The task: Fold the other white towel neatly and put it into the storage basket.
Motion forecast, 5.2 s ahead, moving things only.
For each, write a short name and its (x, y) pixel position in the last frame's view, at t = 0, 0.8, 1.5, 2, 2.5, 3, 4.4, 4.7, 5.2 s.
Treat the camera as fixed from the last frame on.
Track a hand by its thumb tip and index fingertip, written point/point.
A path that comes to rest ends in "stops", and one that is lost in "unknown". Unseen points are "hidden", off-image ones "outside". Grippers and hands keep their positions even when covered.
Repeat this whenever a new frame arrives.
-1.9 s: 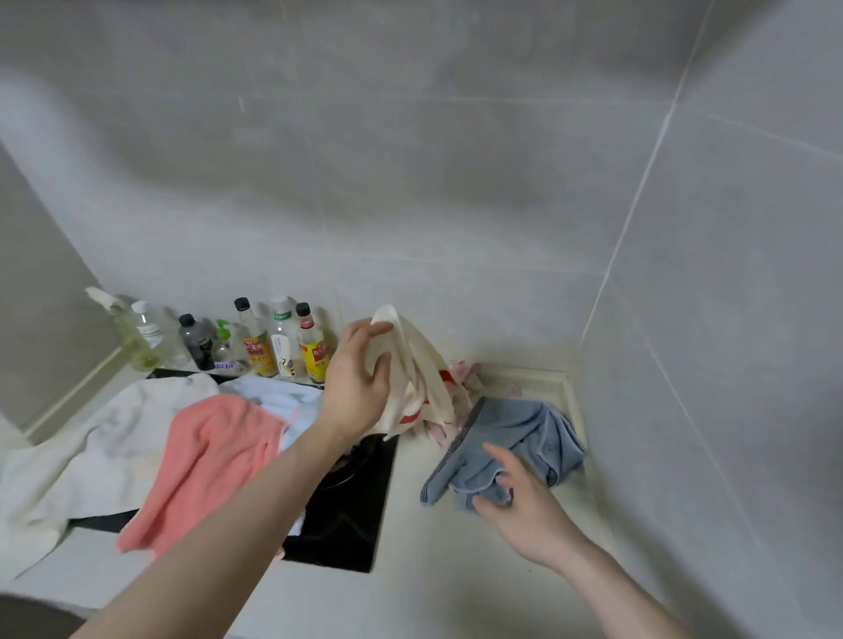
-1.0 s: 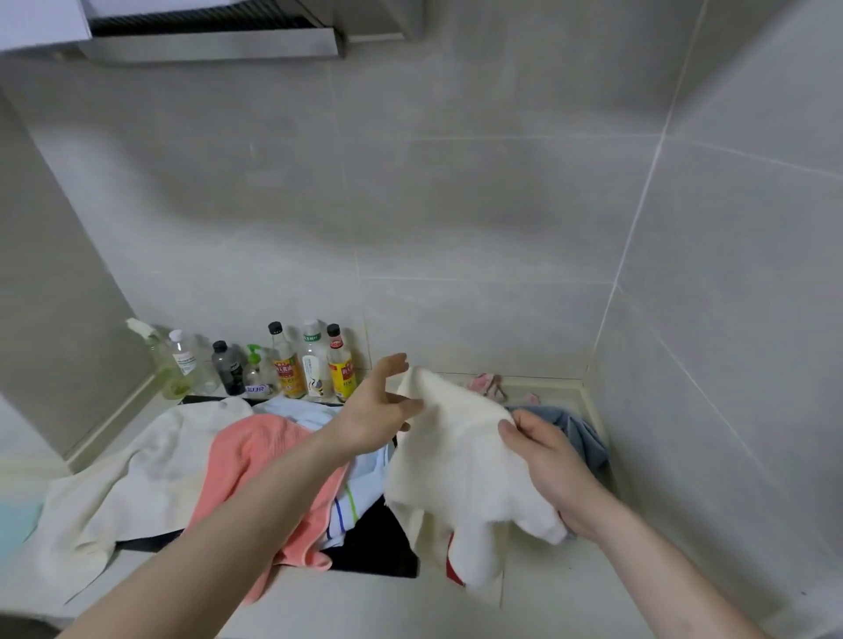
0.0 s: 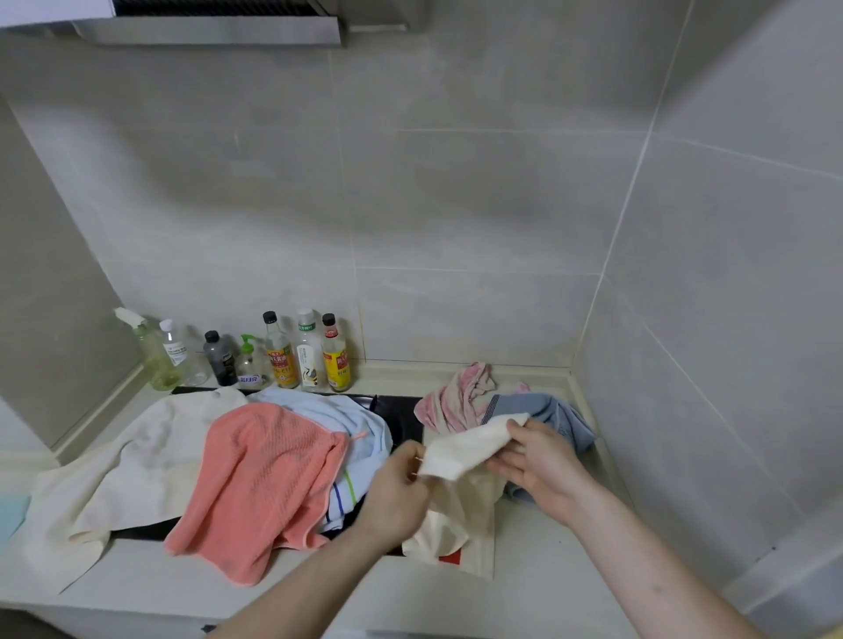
white towel with red printed stripe: (461, 487) (446, 476) (457, 332) (536, 229) (556, 267) (547, 476) (508, 526) (501, 513) (499, 512)
left hand: (433, 475)/(436, 475) (439, 387)/(427, 405) (404, 199)/(405, 215) (443, 23)/(448, 49) (479, 99)/(477, 127) (442, 432)/(423, 455) (441, 442)/(433, 454) (444, 421)/(437, 431) (440, 423)/(440, 424)
right hand: (504, 426)/(497, 420) (501, 446)/(521, 466) (588, 219)/(588, 234) (693, 38)/(671, 47) (737, 100)/(717, 114) (670, 443)/(679, 454) (589, 465)/(589, 472) (586, 453)/(589, 465) (575, 446)/(574, 449)

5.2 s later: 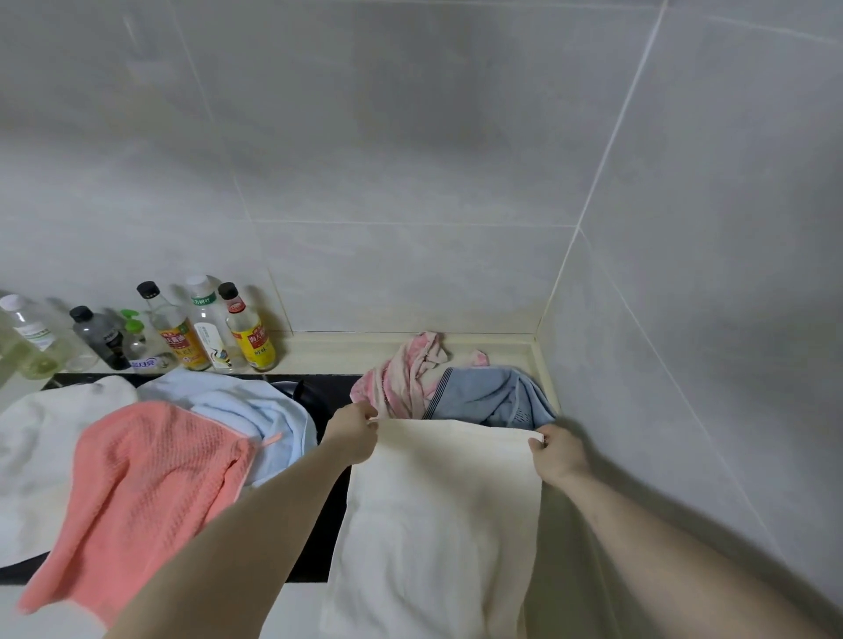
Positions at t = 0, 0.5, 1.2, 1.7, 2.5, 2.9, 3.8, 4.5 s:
white towel with red printed stripe: (440, 527) (434, 530) (434, 550) (442, 549) (444, 532) (445, 519) (443, 535) (443, 566)
left hand: (371, 422)/(373, 420) (369, 605)/(376, 582) outside/(353, 626) (367, 519)/(374, 501) (387, 464)/(402, 428) (386, 465)/(390, 434) (380, 444)/(375, 446) (359, 565)/(364, 558)
right hand: (533, 442)/(532, 443) (486, 609)/(480, 599) outside/(510, 634) (528, 544)/(526, 518) (506, 466)/(505, 438) (507, 460)/(508, 447) (538, 456)/(522, 452) (547, 589)/(533, 587)

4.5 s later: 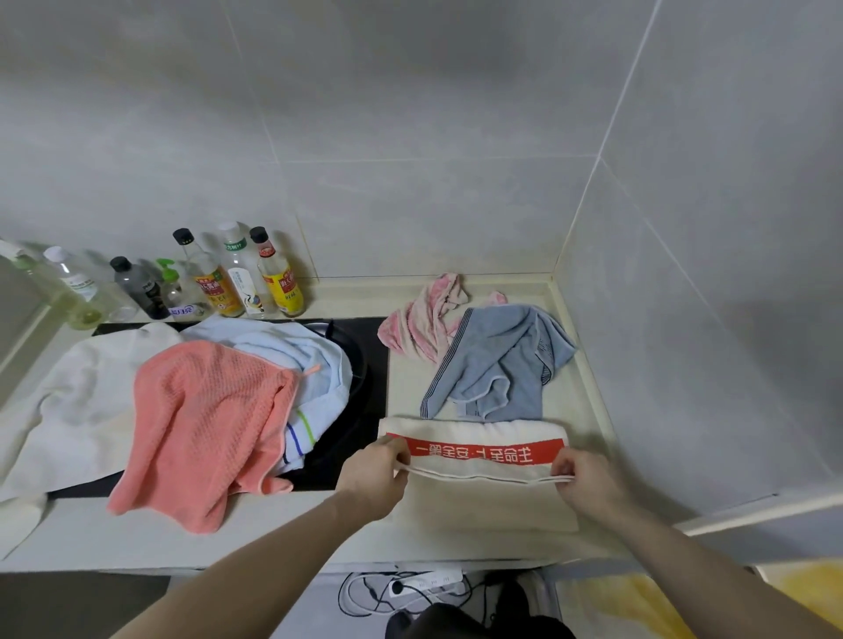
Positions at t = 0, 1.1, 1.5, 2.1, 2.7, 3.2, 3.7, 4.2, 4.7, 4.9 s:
white towel with red printed stripe: (477, 468) (475, 476) (475, 473) (477, 476) (479, 480) (479, 478) (504, 472) (469, 471) (454, 475) (452, 476)
left hand: (402, 469)/(406, 463) (435, 522)/(452, 466) (429, 525)/(452, 466) (432, 523)/(452, 466) (425, 522)/(453, 466) (425, 523)/(453, 467) (426, 509)/(430, 469) (412, 512)/(422, 474) (377, 505)/(383, 475) (402, 502)/(414, 468)
right hand: (570, 485)/(558, 483) (523, 511)/(537, 460) (526, 510)/(536, 455) (547, 485)/(557, 455) (544, 476)/(553, 477) (541, 475)/(534, 478) (572, 459)/(573, 455) (485, 454)/(493, 433) (432, 472)/(431, 440) (454, 479)/(445, 455)

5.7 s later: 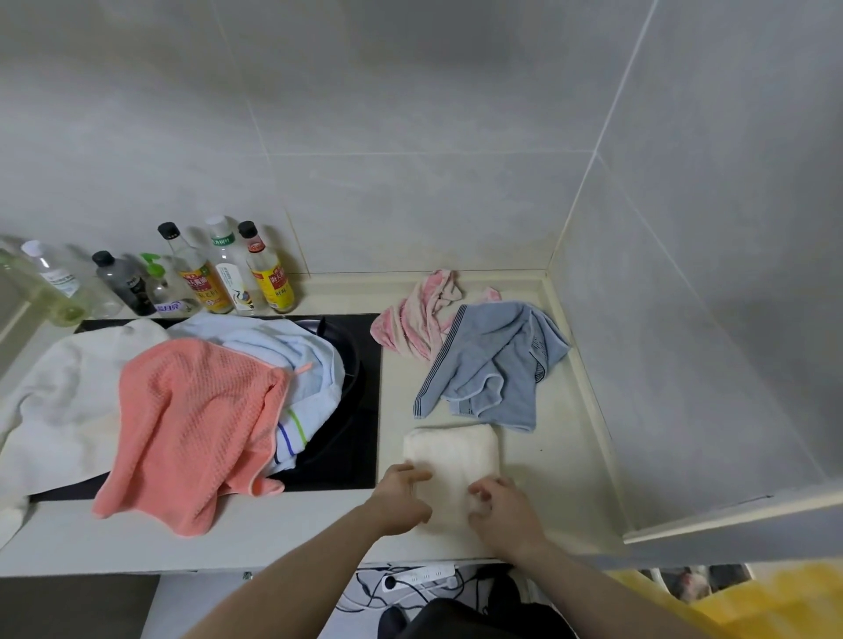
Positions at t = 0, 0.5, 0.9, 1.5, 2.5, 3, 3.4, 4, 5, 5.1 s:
white towel with red printed stripe: (452, 474) (450, 473) (453, 472) (451, 475) (456, 473) (453, 458) (443, 456) (463, 481) (450, 489) (449, 491)
left hand: (423, 513)/(428, 473) (412, 502)/(427, 471) (408, 483)/(422, 452) (429, 518)/(441, 514) (425, 517)/(446, 484) (417, 530)/(444, 480) (426, 526)/(445, 495) (415, 485)/(436, 466) (437, 510)/(423, 521) (443, 492)/(411, 520)
right hand: (474, 517)/(468, 495) (461, 512)/(453, 486) (460, 517)/(452, 485) (461, 522)/(455, 490) (467, 446)/(479, 438) (474, 437)/(475, 424) (474, 475)/(470, 466) (495, 497)/(482, 487) (487, 508)/(476, 495) (484, 498)/(475, 498)

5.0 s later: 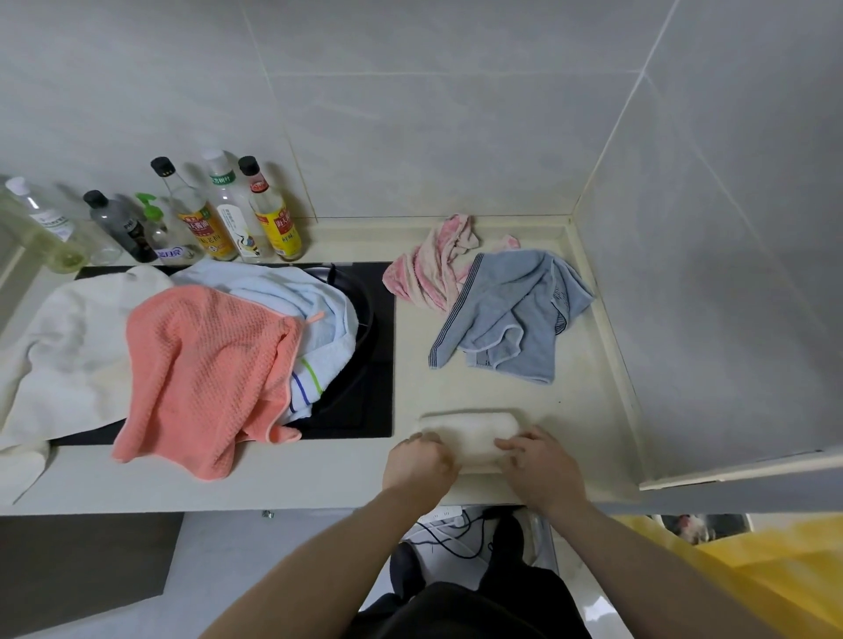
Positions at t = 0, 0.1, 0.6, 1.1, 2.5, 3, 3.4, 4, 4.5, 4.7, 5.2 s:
white towel with red printed stripe: (469, 439) (468, 440) (468, 441) (471, 442) (169, 563) outside outside hidden hidden hidden hidden
left hand: (457, 459)/(442, 469) (463, 442)/(430, 468) (435, 448)/(416, 440) (442, 445)/(419, 439) (118, 619)/(85, 615) outside outside unknown
right hand: (506, 457)/(495, 445) (503, 448)/(494, 448) (502, 452)/(524, 429) (508, 451)/(514, 423) (208, 542)/(197, 511) outside outside unknown

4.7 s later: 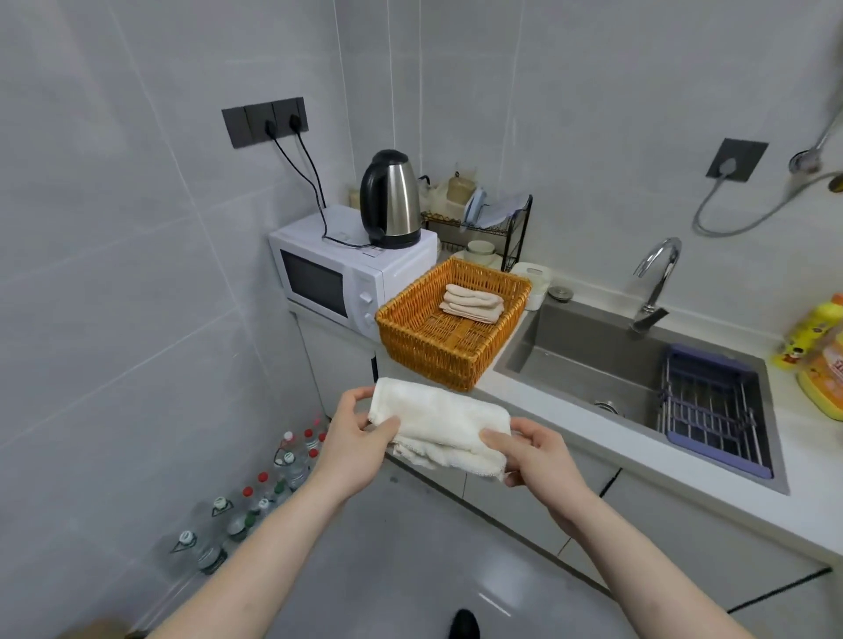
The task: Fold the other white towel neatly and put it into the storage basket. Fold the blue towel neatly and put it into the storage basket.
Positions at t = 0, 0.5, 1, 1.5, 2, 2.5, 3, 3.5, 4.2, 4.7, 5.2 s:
white towel with red printed stripe: (440, 427) (449, 313) (457, 295) (459, 311) (462, 311) (460, 300) (462, 307) (458, 305) (458, 305) hidden hidden
left hand: (393, 418)/(380, 392) (419, 308)/(406, 291) (435, 284)/(435, 280) (445, 294)/(443, 299) (444, 305)/(442, 294) (444, 296)/(443, 280) (438, 316)/(455, 306) (439, 290)/(453, 285) (496, 295)/(519, 290) (604, 494)/(664, 507) outside
right hand: (484, 434)/(482, 429) (480, 310)/(489, 309) (477, 289)/(487, 291) (474, 307)/(489, 311) (480, 312)/(491, 307) (474, 304)/(479, 291) (466, 320)/(467, 313) (462, 300)/(473, 288) (510, 320)/(540, 312) (596, 587)/(666, 616) unknown

